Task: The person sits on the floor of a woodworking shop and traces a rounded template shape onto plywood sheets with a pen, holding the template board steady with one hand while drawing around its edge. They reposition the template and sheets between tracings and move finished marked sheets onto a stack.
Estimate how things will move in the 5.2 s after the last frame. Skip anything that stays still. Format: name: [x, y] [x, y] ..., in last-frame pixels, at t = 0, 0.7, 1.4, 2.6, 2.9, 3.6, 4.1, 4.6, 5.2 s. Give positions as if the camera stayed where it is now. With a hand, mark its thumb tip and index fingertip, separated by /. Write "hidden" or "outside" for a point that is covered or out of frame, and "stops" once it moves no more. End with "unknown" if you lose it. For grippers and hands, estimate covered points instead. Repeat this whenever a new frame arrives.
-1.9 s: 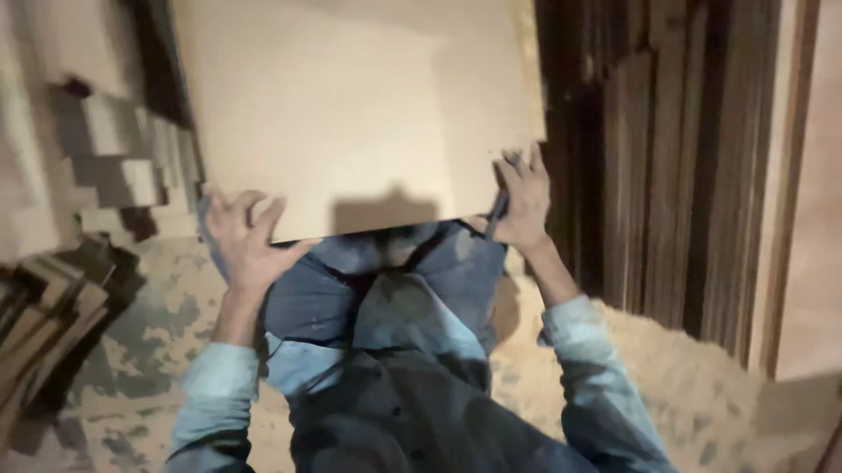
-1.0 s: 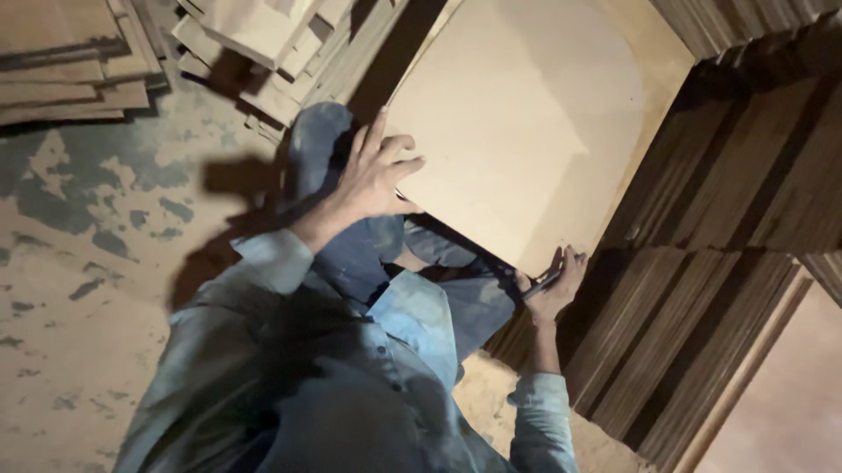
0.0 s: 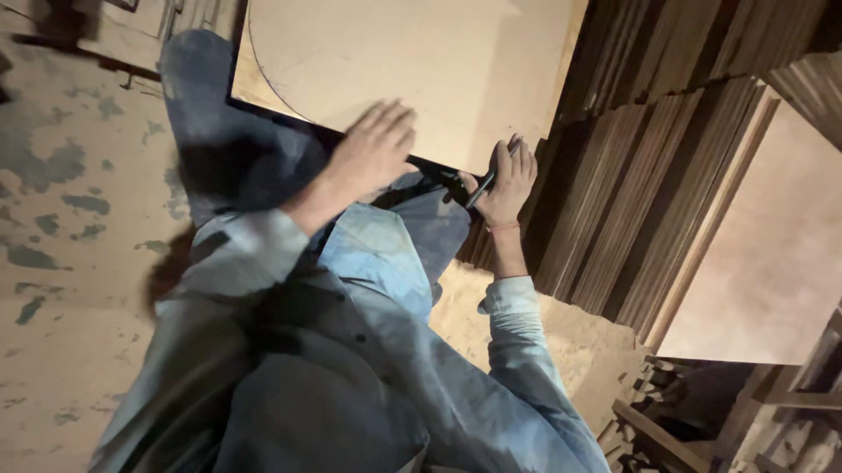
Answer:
rounded template board: [414, 53] [411, 7] outside outside outside outside outside outside outside
dark pen: [483, 187] [351, 121] [300, 122] outside outside outside [556, 152] [470, 198] [493, 163]
square plywood sheet: [408, 53] [405, 1] outside outside outside outside outside outside outside
left hand: [409, 168]/[406, 125] [423, 131]/[429, 92] [367, 98]/[388, 59] [405, 142]/[420, 113] [410, 145]/[420, 115] [405, 157]/[415, 126] [399, 162]/[412, 133] [388, 165]/[410, 134] [279, 50]/[236, 3]
right hand: [459, 173]/[502, 143] [331, 111]/[334, 87] [280, 95]/[290, 77] outside outside outside [544, 138]/[539, 140] [463, 183]/[458, 186] [503, 146]/[523, 144]

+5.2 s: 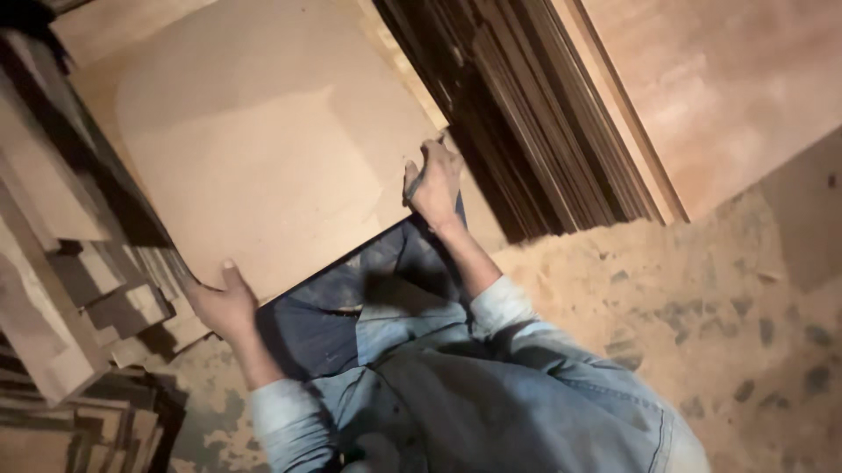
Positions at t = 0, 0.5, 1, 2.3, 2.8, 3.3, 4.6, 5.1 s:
rounded template board: [270, 138] [261, 211] [219, 206] [641, 150] [484, 159] hidden [475, 251] [272, 255]
dark pen: [417, 181] [416, 247] hidden [631, 264] [483, 244] [378, 256] [463, 461] [405, 361]
square plywood sheet: [263, 131] [274, 138] hidden [244, 155] [24, 369] outside outside outside
square plywood sheet: [118, 24] [118, 24] [118, 24] [118, 24] [118, 24] [118, 24] [258, 153] [250, 185]
left hand: [231, 262]/[191, 263] [242, 359]/[215, 355] [268, 393]/[242, 367] [292, 257]/[284, 232] outside outside [255, 293]/[231, 282] [188, 370]/[189, 345]
right hand: [410, 164]/[423, 146] [384, 261]/[392, 223] [397, 315]/[374, 298] [618, 253]/[633, 240] [450, 239]/[460, 210] [345, 250]/[354, 210] [456, 396]/[441, 376] [338, 351]/[308, 345]

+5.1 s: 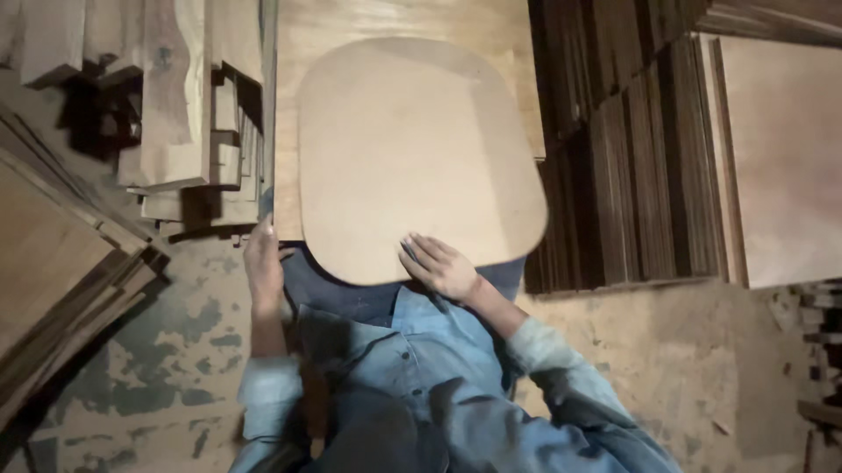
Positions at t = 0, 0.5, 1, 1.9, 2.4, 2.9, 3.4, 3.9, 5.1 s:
rounded template board: [418, 160] [401, 127] [426, 121] [428, 130] [434, 133] [438, 129] [437, 135] [435, 119] [428, 152]
dark pen: [490, 294] [462, 228] [535, 198] [535, 211] [534, 220] [538, 214] [532, 229] [535, 227] [544, 199]
square plywood sheet: [401, 112] [426, 107] [465, 111] [462, 121] [498, 121] [511, 112] [482, 117] [439, 113] [456, 133]
left hand: [270, 226]/[272, 210] [303, 215]/[266, 194] [343, 205]/[304, 180] [382, 247]/[366, 199] [383, 239]/[345, 178] [374, 239]/[345, 193] [375, 243]/[353, 187] [388, 226]/[369, 178] [386, 235]/[365, 207]
right hand: [418, 270]/[401, 250] [438, 215]/[455, 186] [518, 192]/[547, 171] [501, 212]/[544, 180] [505, 212]/[551, 187] [510, 208]/[546, 191] [499, 249]/[542, 201] [504, 233]/[544, 189] [515, 220]/[543, 171]

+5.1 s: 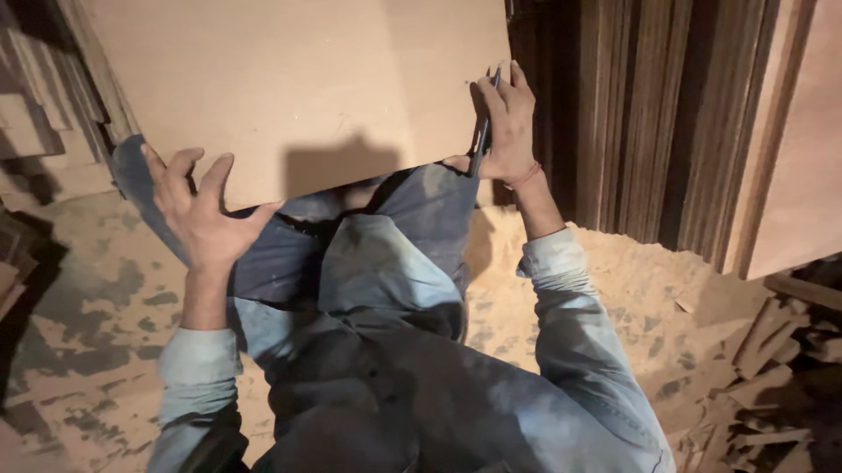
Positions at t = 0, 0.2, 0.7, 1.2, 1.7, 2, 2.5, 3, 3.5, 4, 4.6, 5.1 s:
rounded template board: [303, 72] [308, 73] [321, 54] outside [324, 46] [323, 72] [318, 63] outside outside [303, 64] [279, 30] [275, 26]
dark pen: [483, 129] [482, 137] [487, 136] [487, 139] [491, 141] [485, 141] [468, 152] [459, 150] [453, 172] [441, 190] [222, 213] [262, 216]
square plywood sheet: [303, 72] [308, 73] [321, 54] outside [324, 46] [323, 72] [318, 63] outside outside [298, 68] [279, 30] [275, 26]
left hand: [273, 199]/[229, 168] [272, 195]/[229, 164] [266, 192]/[221, 159] [263, 192]/[206, 144] [261, 190]/[213, 149] [261, 190]/[217, 157] [263, 188]/[223, 149] [261, 189]/[206, 143] [284, 182]/[265, 158] [332, 188]/[325, 161] [356, 150]/[328, 112] [349, 209]/[338, 176]
right hand: [444, 161]/[483, 83] [443, 164]/[478, 94] [451, 160]/[482, 96] [450, 166]/[489, 101] [473, 180]/[501, 105] [442, 167]/[489, 109] [429, 161]/[472, 106] [422, 158]/[469, 93] [419, 156]/[449, 111] [411, 166]/[431, 135] [190, 212]/[172, 201] [245, 213]/[230, 192]

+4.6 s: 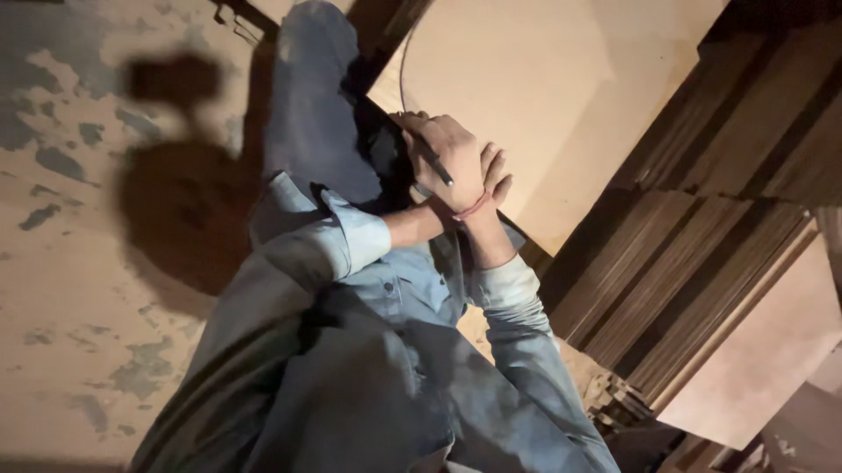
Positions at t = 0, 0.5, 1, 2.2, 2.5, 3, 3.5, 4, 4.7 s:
rounded template board: [539, 92] [534, 85] [556, 48] [549, 47] [551, 58] [558, 79] [555, 75] [552, 73] [557, 62]
dark pen: [429, 158] [436, 181] [446, 18] [688, 24] [734, 24] [645, 176] [554, 260] [492, 237] [532, 236]
square plywood sheet: [539, 92] [533, 81] [559, 39] [583, 35] [583, 48] [595, 73] [587, 82] [573, 81] [579, 97]
left hand: [504, 189]/[510, 154] [456, 218]/[470, 192] [487, 191]/[496, 163] [487, 173]/[501, 155] [480, 174]/[496, 157] [480, 181]/[494, 160] [460, 175]/[482, 160] [453, 176]/[479, 158] [404, 25]/outside
right hand: [407, 137]/[401, 117] [423, 167]/[429, 146] [432, 21]/[428, 8] unknown

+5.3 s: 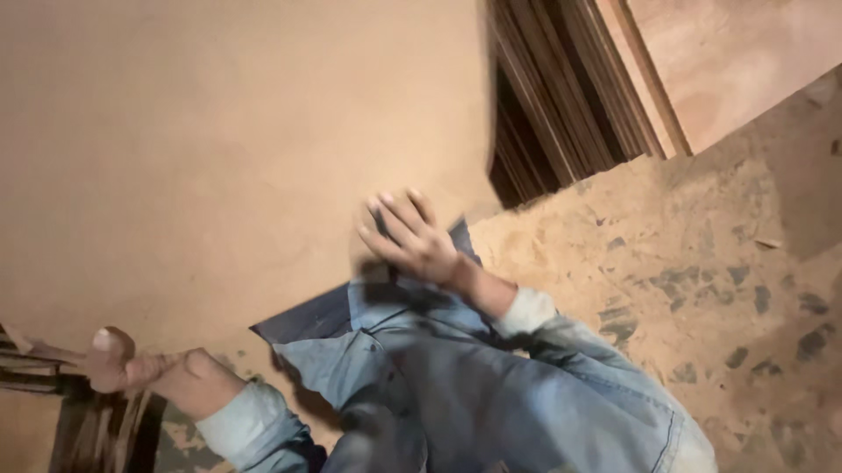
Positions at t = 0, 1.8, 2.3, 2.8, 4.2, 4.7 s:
rounded template board: [237, 138] hidden hidden [596, 31] [251, 98] [256, 101]
dark pen: [384, 236] hidden hidden [630, 156] [339, 204] [444, 95]
square plywood sheet: hidden [125, 238] outside [63, 407] [63, 407] hidden
square plywood sheet: outside outside outside outside [270, 90] [270, 99]
left hand: [68, 335]/[18, 325] outside outside [205, 270]/[159, 271] [237, 258]/[208, 245] [217, 210]/[176, 216]

